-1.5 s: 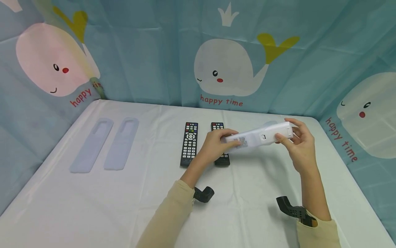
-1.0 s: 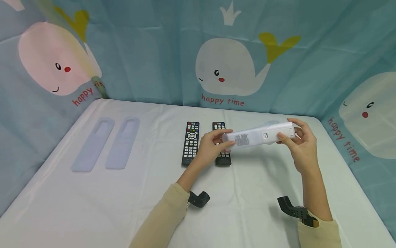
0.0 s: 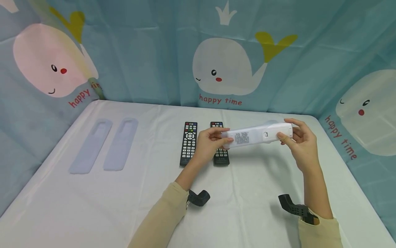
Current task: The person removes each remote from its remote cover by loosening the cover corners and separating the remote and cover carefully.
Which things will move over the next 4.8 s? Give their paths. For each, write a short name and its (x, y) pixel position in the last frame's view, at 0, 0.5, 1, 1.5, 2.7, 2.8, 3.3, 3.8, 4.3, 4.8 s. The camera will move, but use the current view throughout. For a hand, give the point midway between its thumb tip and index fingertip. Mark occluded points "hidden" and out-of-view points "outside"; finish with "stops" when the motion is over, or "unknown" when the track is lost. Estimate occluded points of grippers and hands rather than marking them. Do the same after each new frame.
white remote control: (259, 135) (260, 135) (262, 135) (263, 135) (265, 134) (265, 134) (266, 134) stops
left hand: (227, 136) (227, 135) (227, 135) (227, 135) (224, 133) (224, 133) (223, 133) stops
right hand: (278, 126) (279, 127) (281, 126) (282, 127) (285, 127) (285, 127) (286, 127) stops

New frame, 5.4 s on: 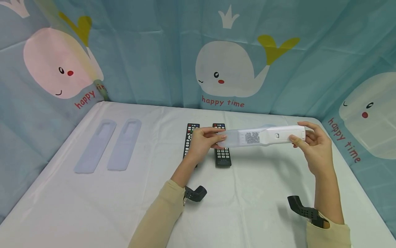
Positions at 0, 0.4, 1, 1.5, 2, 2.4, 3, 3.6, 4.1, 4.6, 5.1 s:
translucent silicone remote cover: (247, 137) (246, 137) (244, 137) (242, 137) (241, 137) (240, 137) (241, 139) (241, 143) (237, 146) stops
left hand: (221, 134) (221, 134) (219, 133) (218, 133) (216, 132) (216, 132) (220, 135) (226, 142) (230, 145) stops

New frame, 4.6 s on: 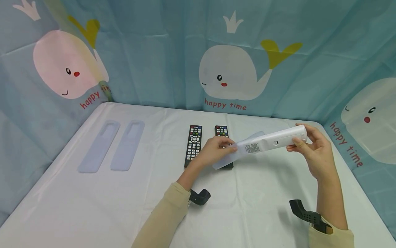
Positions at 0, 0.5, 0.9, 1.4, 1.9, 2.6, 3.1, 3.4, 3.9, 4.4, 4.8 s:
white remote control: (272, 141) (272, 139) (274, 139) (277, 138) (282, 136) (284, 135) (288, 134) (285, 134) (279, 133) (272, 134) (269, 134)
translucent silicone remote cover: (238, 150) (238, 149) (238, 148) (238, 147) (237, 147) (236, 146) (230, 144) (229, 143) (226, 141) (223, 138) (217, 139)
left hand: (234, 148) (233, 147) (233, 145) (232, 144) (231, 143) (229, 142) (226, 141) (224, 140) (221, 138) (217, 135) (212, 135)
right hand: (292, 132) (291, 130) (294, 129) (299, 128) (304, 128) (308, 127) (313, 127) (309, 127) (299, 128) (287, 131) (281, 134)

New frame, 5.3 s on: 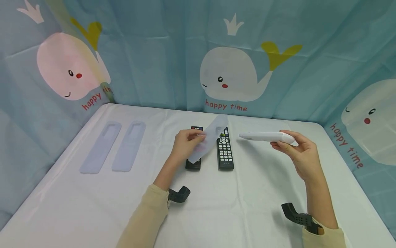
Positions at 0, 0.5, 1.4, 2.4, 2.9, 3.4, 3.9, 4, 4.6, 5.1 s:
white remote control: (267, 137) (264, 140) (260, 142) (257, 144) (257, 146) (255, 146) (252, 147) stops
translucent silicone remote cover: (208, 139) (200, 139) (185, 140) (171, 140) (162, 140) (158, 141) (156, 143) (156, 143) stops
left hand: (201, 135) (193, 135) (177, 137) (162, 136) (154, 134) (149, 136) (144, 140) (144, 141) (143, 144) (141, 147)
right hand: (276, 138) (273, 142) (272, 143) (263, 145) (263, 147) (262, 150) (257, 154) (257, 155) (256, 157) (256, 158)

